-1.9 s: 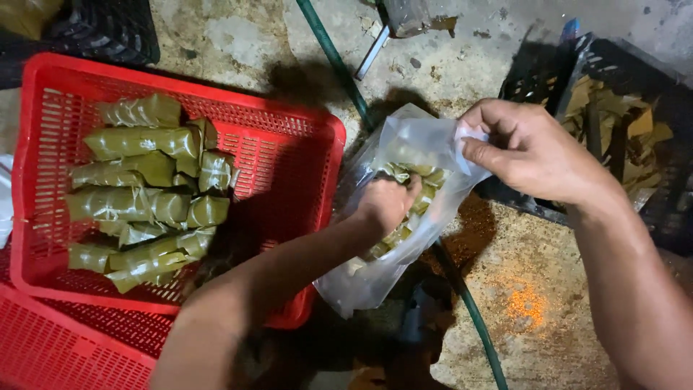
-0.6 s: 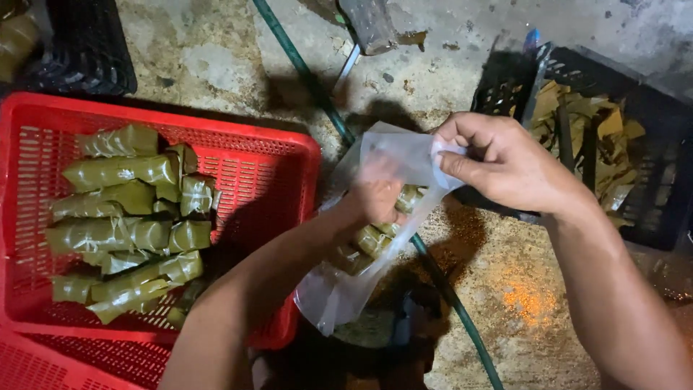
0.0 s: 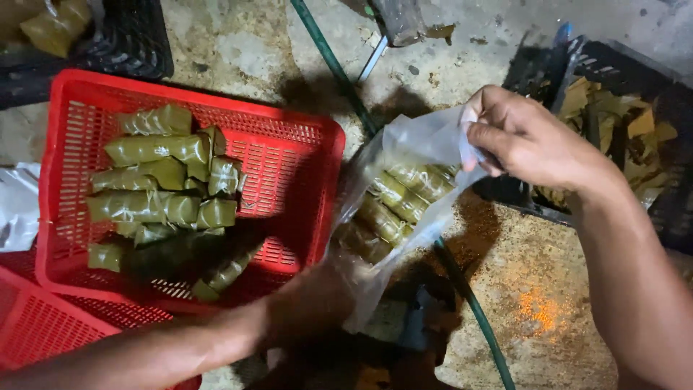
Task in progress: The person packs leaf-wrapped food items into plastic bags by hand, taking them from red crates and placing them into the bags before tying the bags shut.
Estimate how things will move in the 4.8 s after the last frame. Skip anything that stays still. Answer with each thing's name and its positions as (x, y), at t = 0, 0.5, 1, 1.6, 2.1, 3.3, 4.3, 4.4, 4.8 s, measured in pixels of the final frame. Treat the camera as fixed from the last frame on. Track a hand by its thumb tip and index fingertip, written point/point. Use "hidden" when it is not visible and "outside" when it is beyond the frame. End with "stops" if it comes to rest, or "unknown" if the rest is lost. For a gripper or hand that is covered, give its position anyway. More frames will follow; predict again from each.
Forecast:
translucent plastic bag of leaf-wrapped rolls: (395, 206) (434, 228) (420, 221) (398, 215) (397, 209) (425, 223) (418, 223) (418, 225) (421, 212)
left hand: (344, 295)/(341, 300) (370, 337)/(348, 314) (427, 322)/(408, 331) (402, 268)/(398, 248) (419, 244)/(430, 208) (395, 234)/(410, 230) (402, 280)/(403, 270) (394, 283)/(396, 274) (393, 214)/(383, 248)
right hand: (475, 129)/(471, 136) (577, 188)/(566, 159) (413, 267)/(399, 239) (409, 260)/(420, 276) (414, 288)/(398, 275) (410, 207)/(406, 213) (456, 165)/(456, 184) (458, 159)/(462, 182) (439, 171)/(445, 205)

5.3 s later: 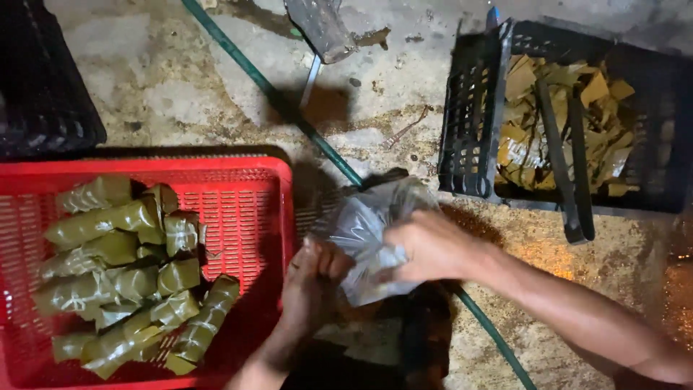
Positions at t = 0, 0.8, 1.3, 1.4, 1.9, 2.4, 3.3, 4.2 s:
left hand: (326, 251)/(332, 257) (390, 225)/(392, 240) (383, 228)/(391, 239) (385, 223)/(392, 235) (394, 247)/(388, 258) (378, 227)/(371, 235) (381, 247)/(372, 249) (415, 252)/(381, 208)
right hand: (395, 260)/(402, 259) (371, 225)/(410, 240) (384, 243)/(409, 228) (398, 242)/(420, 240) (408, 247)/(414, 242) (384, 226)/(375, 224) (395, 245)/(389, 239) (415, 193)/(412, 179)

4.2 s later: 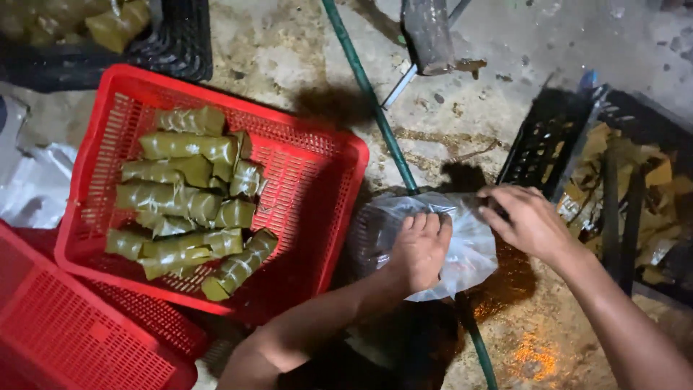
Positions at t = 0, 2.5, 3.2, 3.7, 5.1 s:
translucent plastic bag of leaf-wrapped rolls: (428, 244) (58, 371) (51, 353) stops
clear plastic bag: hidden outside outside outside (358, 162)
left hand: (464, 267)/(446, 217) outside outside (76, 314)/outside (333, 226)/(323, 186)
right hand: (482, 214)/(481, 201) (430, 159)/(429, 149) (450, 143)/(447, 134) (332, 228)/(312, 203) (394, 160)/(402, 156)

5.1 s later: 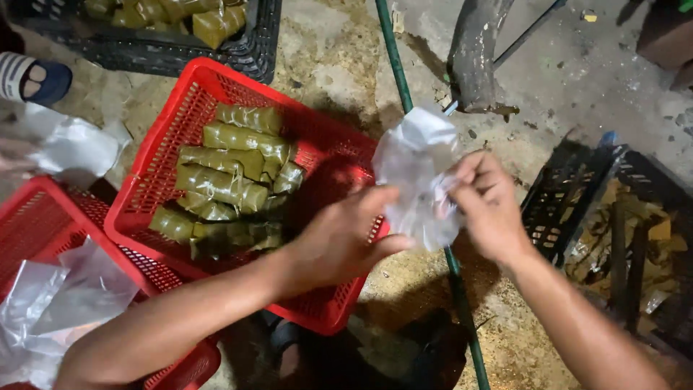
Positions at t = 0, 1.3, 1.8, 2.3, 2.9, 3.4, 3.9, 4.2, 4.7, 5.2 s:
clear plastic bag: (420, 179) (472, 252) (458, 251) (487, 288) (437, 303) (445, 302) (441, 301) (450, 296) stops
leaf-wrapped roll: (236, 236) (238, 242) (378, 335) (420, 267) hidden hidden hidden hidden hidden hidden
leaf-wrapped roll: (274, 260) (274, 260) (274, 260) (274, 260) (274, 260) (274, 260) (287, 247) (405, 342) (442, 287) (428, 273)
left hand: (401, 230)/(392, 195) (239, 256)/(254, 219) (413, 348)/(389, 286) (430, 243)/(423, 239) (397, 258)/(389, 270) (377, 278)/(374, 276) (295, 268)/(282, 237) (428, 344)/(407, 290) (472, 313)/(450, 283) (445, 308)/(432, 282)
right hand: (454, 181)/(462, 178) (514, 282)/(506, 258) (467, 245)/(453, 238) (474, 319)/(459, 312) (474, 334)/(466, 327) (482, 310)/(465, 285) (486, 311)/(474, 289) (491, 315)/(474, 286) (480, 328)/(464, 290) (504, 347)/(489, 326)

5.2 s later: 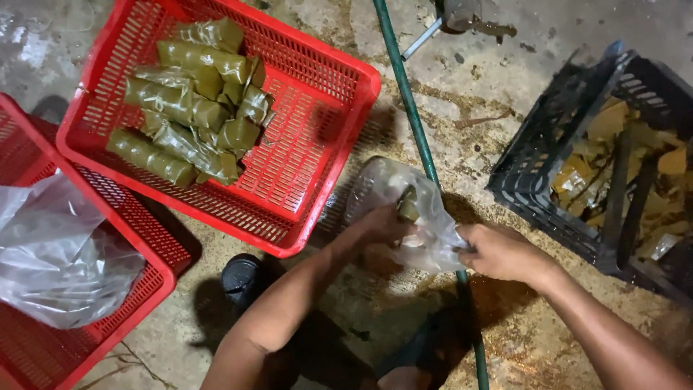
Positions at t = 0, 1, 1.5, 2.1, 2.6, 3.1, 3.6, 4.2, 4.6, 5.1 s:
leaf-wrapped roll: (405, 211) (423, 227) (423, 227) hidden hidden hidden hidden hidden hidden hidden
leaf-wrapped roll: (175, 103) (175, 103) (173, 103) (406, 244) (414, 197) (411, 210) stops
left hand: (419, 244)/(410, 222) (395, 230)/(389, 227) (178, 120)/(191, 83) (427, 245)/(417, 247) (428, 214)/(415, 173) (405, 187)/(398, 191) (438, 156)/(445, 134) (160, 151)/(133, 117) (159, 180)/(150, 132) (145, 176)/(129, 143)
right hand: (467, 269)/(455, 251) (451, 234)/(444, 227) (454, 231)/(447, 233) (457, 218)/(450, 199) (457, 232)/(445, 209) (464, 228)/(453, 205) (450, 230)/(441, 225) (455, 234)/(449, 209) (452, 237)/(449, 209) (450, 228)/(439, 207)

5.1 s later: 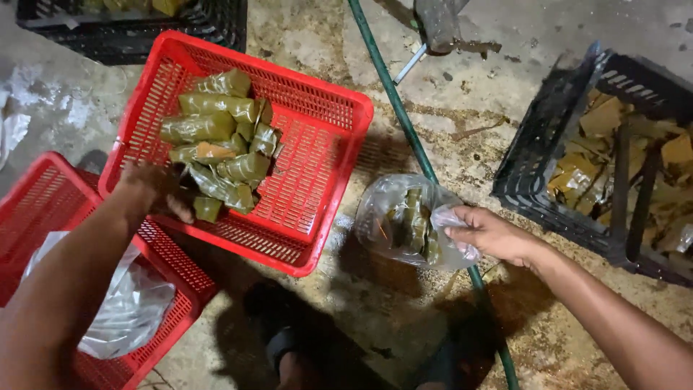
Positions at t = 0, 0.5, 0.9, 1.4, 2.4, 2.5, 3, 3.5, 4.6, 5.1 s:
clear plastic bag: (414, 222) (423, 222) (415, 218) (417, 221) (416, 217) (415, 220) (418, 224) (419, 224) (402, 219) (396, 211)
leaf-wrapped roll: (186, 198) (369, 230) (415, 207) (422, 231) (430, 210) (425, 212) (400, 208) stops
leaf-wrapped roll: (221, 186) (221, 186) (221, 186) (221, 186) (221, 186) (221, 186) (213, 193) (243, 207) (443, 229) (437, 233)
left hand: (171, 214)/(157, 187) (383, 247)/(368, 224) (427, 223)/(404, 206) (406, 253)/(397, 225) (440, 245)/(424, 216) (422, 239)/(415, 211) (209, 197)/(216, 169) (237, 220)/(246, 186) (405, 233)/(399, 210) (370, 205)/(378, 210)
right hand: (449, 234)/(438, 215) (452, 223)/(447, 225) (467, 219)/(458, 220) (470, 214)/(458, 212) (457, 226)/(449, 219) (458, 224)/(455, 227) (469, 228)/(473, 246) (463, 224)/(452, 216) (433, 230)/(433, 228) (417, 232)/(429, 231)

